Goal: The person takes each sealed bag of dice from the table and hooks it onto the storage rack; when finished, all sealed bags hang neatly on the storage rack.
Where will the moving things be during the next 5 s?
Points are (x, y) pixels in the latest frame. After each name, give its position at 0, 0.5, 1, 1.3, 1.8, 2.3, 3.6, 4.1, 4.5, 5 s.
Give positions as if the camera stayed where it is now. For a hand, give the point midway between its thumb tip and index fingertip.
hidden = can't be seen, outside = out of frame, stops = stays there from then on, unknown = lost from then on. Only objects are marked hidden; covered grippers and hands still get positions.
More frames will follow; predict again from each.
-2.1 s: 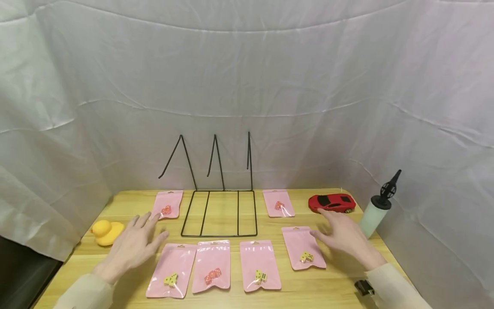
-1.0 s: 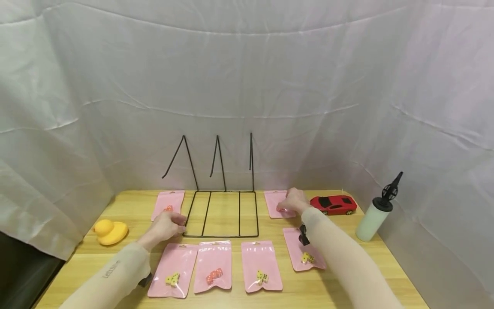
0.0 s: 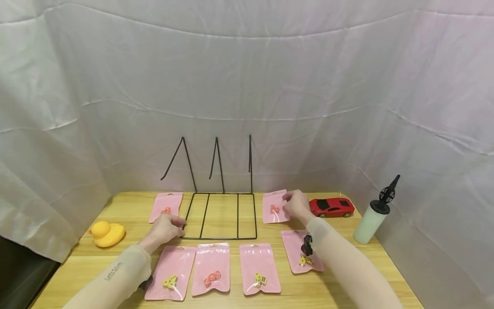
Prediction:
pink sealed bag of orange dice: (276, 207) (274, 202) (274, 201) (270, 204) (264, 201) (252, 197) (251, 179) (252, 170) (254, 162) (252, 158)
right hand: (285, 203) (282, 197) (283, 198) (282, 203) (279, 206) (271, 202) (266, 181) (265, 171) (266, 163) (264, 157)

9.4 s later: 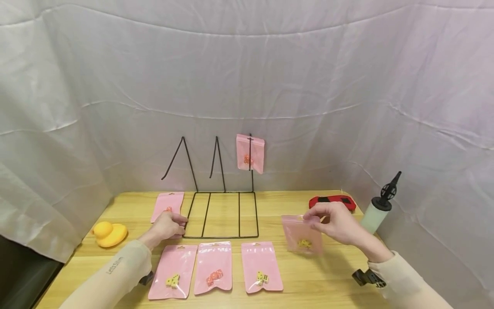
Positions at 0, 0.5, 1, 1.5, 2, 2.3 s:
pink sealed bag of yellow dice: (303, 234) (288, 227) (274, 221) (264, 213) (253, 201) (252, 193)
right hand: (308, 224) (295, 216) (283, 210) (273, 201) (263, 188) (260, 180)

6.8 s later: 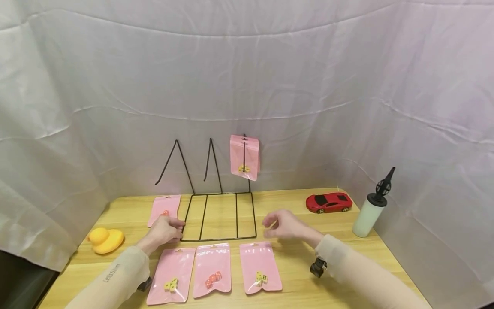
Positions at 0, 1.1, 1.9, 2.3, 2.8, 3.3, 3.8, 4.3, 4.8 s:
pink sealed bag of yellow dice: (260, 267) (261, 271) (261, 267) (259, 257) (258, 243) (248, 231) (236, 226) (226, 217) (220, 208)
right hand: (266, 231) (267, 251) (267, 242) (268, 238) (264, 231) (254, 218) (244, 211) (237, 202) (228, 192)

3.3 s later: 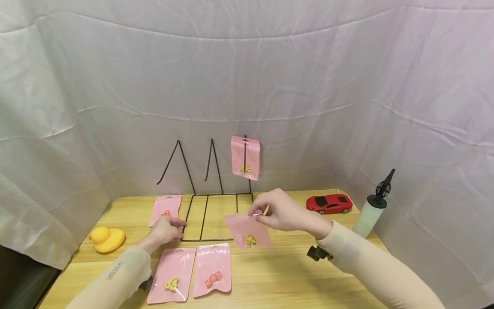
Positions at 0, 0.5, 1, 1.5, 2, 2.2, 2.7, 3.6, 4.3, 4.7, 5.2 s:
pink sealed bag of yellow dice: (249, 231) (237, 225) (227, 217) (220, 207) (212, 203) (210, 198) (209, 196) (205, 191) (209, 186) (210, 178) (211, 170)
right hand: (254, 218) (245, 211) (237, 202) (229, 192) (222, 186) (221, 183) (219, 181) (219, 178) (221, 172) (221, 166) (222, 158)

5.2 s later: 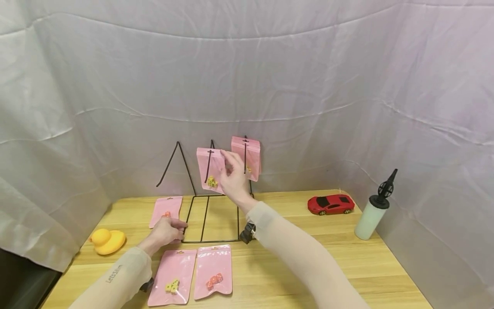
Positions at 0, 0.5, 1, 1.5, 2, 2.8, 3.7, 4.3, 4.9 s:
pink sealed bag of orange dice: (213, 271) (213, 271) (213, 271) (213, 271) (214, 272) (215, 270) (209, 257) (209, 243) (210, 229)
right hand: (222, 159) (222, 158) (220, 186) (224, 246) (223, 259) (226, 256) (221, 248) (221, 236) (226, 218)

